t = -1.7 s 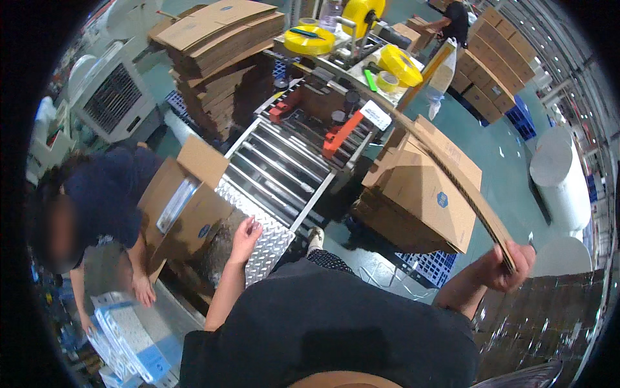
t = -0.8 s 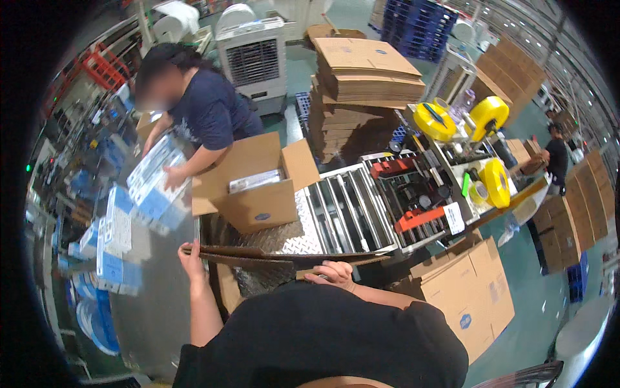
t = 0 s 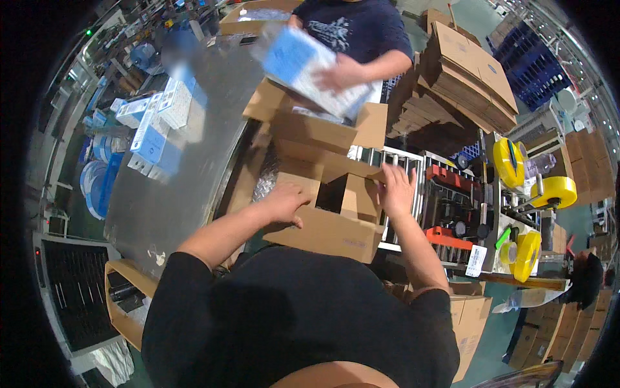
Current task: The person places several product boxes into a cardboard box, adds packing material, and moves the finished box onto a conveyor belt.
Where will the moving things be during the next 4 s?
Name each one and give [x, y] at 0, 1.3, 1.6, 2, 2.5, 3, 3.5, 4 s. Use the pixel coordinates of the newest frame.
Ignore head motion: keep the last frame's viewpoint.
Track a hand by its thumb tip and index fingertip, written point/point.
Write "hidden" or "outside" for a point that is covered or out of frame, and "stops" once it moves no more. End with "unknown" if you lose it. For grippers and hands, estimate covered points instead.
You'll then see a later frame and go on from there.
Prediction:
brown cardboard shipping box: [325, 199] [322, 179] [320, 195] [349, 208] [353, 204] [345, 201] stops
first three blue-white product boxes: [155, 121] [155, 121] [155, 121] [155, 121] [161, 127] [170, 159] [168, 197] [232, 112]
left hand: [298, 226]/[310, 201] [237, 147]/[250, 155] [238, 174]/[236, 178] [180, 128]/[183, 132] [143, 124]/[129, 120] [157, 195]/[145, 183] [146, 215]/[153, 203] [208, 199]/[214, 181]
right hand: [376, 183]/[382, 172] [303, 221]/[296, 212] [287, 236]/[285, 223] [291, 223]/[297, 210] [228, 171]/[226, 165] [194, 169]/[207, 162] [185, 192]/[192, 187] [264, 145]/[267, 116]

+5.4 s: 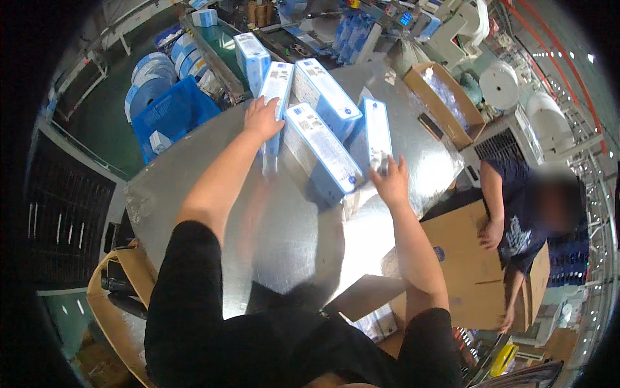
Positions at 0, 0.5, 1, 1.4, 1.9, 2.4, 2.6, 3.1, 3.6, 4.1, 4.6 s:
brown cardboard shipping box: [373, 310] [373, 310] [373, 310] [373, 310] [373, 310] [377, 310] [379, 314] [380, 330] stops
second three blue-white product boxes: [334, 141] [323, 188] [299, 270] [428, 272] [374, 320] [377, 330] stops
small clear plastic packet: hidden hidden hidden hidden hidden hidden hidden [135, 304] [172, 306] [361, 354] hidden
left hand: [279, 121]/[275, 96] [296, 222]/[280, 183] [263, 276]/[266, 255] [361, 337]/[371, 306] [295, 331]/[292, 323] [176, 321]/[173, 321] [177, 322]/[176, 320] [131, 305]/[132, 305] [166, 310]/[167, 307] [351, 355]/[357, 347] [339, 323]/[335, 303]
right hand: [373, 174]/[389, 156] [334, 237]/[364, 207] [338, 284]/[327, 271] [450, 343]/[461, 307] [376, 347]/[388, 318] [350, 357]/[353, 348] [360, 359]/[360, 352] [362, 354]/[369, 343] [378, 354]/[379, 348] [368, 353]/[365, 355] [382, 328]/[380, 332]

